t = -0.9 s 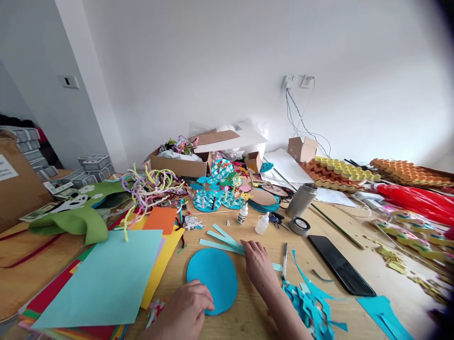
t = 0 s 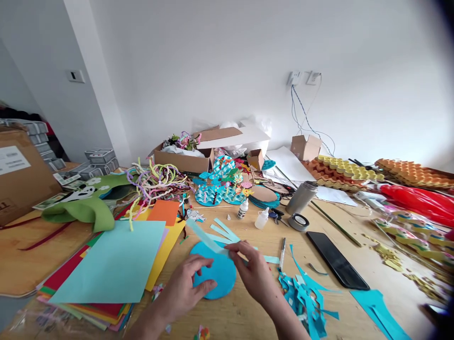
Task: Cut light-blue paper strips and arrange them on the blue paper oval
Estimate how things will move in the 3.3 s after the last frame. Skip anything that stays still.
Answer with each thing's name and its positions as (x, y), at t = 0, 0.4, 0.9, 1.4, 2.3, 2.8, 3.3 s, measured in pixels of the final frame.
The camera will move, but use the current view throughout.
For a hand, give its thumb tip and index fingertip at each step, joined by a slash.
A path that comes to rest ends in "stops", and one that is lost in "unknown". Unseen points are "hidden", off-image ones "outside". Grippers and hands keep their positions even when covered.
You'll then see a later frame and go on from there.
light-blue paper strip: (209, 241) (202, 259) (203, 255) (217, 243) (229, 252) stops
left hand: (216, 280)/(216, 266) (198, 251)/(198, 265) (193, 247)/(192, 265) (196, 250)/(196, 251) (208, 271)/(209, 275) stops
right hand: (233, 250)/(226, 250) (222, 269)/(216, 266) (226, 258)/(231, 267) (237, 249)/(239, 258) (214, 272)/(210, 282) (219, 268)/(217, 280) (214, 272)/(215, 282)

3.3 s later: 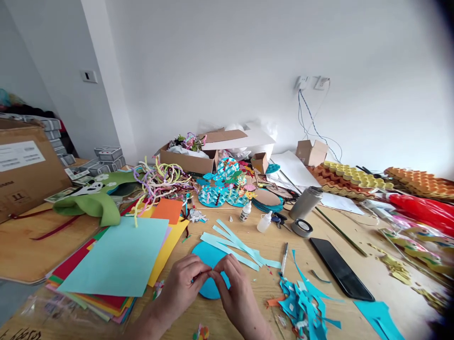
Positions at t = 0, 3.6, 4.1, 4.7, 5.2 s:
right hand: (215, 271)/(215, 281) (382, 238)/(385, 268) (394, 243)/(398, 273) (377, 231)/(373, 259) (320, 223)/(320, 250)

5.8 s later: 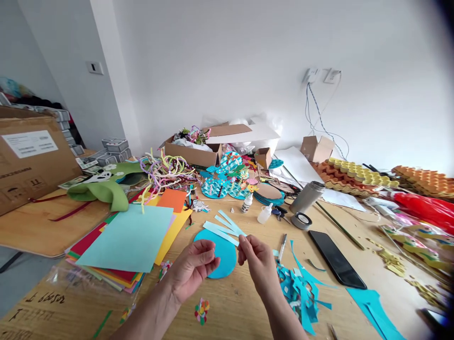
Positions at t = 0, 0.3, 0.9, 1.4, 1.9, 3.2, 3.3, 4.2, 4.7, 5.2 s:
blue paper oval: (216, 253) (216, 253) (216, 253) (216, 253) (216, 253) (223, 264) stops
left hand: (215, 254)/(211, 247) (212, 248)/(209, 241) (216, 253)/(210, 249) (215, 252)/(210, 251) (216, 249)/(212, 250) (220, 283)/(228, 280) (221, 284)/(229, 281) (218, 278)/(226, 277) stops
right hand: (240, 234)/(240, 253) (224, 249)/(223, 262) (216, 254)/(217, 266) (217, 255)/(218, 270) (226, 256)/(227, 267) (245, 241)/(239, 237) (244, 241)/(239, 240) stops

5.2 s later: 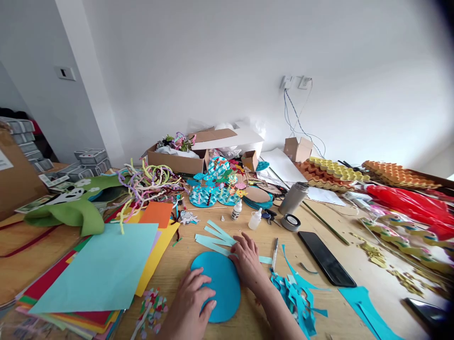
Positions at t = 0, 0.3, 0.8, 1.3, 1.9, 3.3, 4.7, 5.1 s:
light-blue paper strip: (222, 247) (222, 248) (217, 242) (201, 271) (207, 268) (217, 267) (219, 244) (219, 244)
left hand: (210, 300)/(217, 298) (211, 299)/(217, 297) (210, 281)/(209, 266) (195, 262)/(196, 265) (191, 260)/(193, 268) (188, 258)/(190, 254) (199, 268)/(194, 246) (197, 267)/(193, 249)
right hand: (234, 254)/(231, 254) (234, 254)/(231, 255) (232, 248)/(230, 252) (221, 276)/(222, 275) (231, 264)/(236, 274) (244, 262)/(244, 266) (238, 230)/(238, 225) (232, 207)/(235, 204)

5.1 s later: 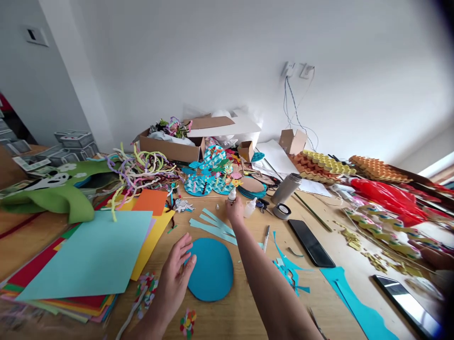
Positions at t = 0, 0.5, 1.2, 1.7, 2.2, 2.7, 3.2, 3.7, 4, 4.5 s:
white labeled glue bottle: (232, 199) (234, 220) (251, 236) (248, 233) (237, 237) (233, 238) (227, 233) (225, 237) (223, 238) (222, 239)
left hand: (193, 253)/(189, 236) (197, 256)/(192, 239) (197, 260)/(194, 238) (203, 274)/(202, 245) (207, 281)/(209, 272) (208, 290)/(217, 276) (208, 288)/(216, 273) (209, 290)/(216, 275) stops
right hand: (227, 196)/(230, 194) (237, 217)/(232, 220) (259, 241)/(254, 235) (255, 240)/(255, 238) (242, 241)/(236, 240) (233, 241)/(231, 246) (225, 235)/(225, 241) (220, 244)/(223, 246) stops

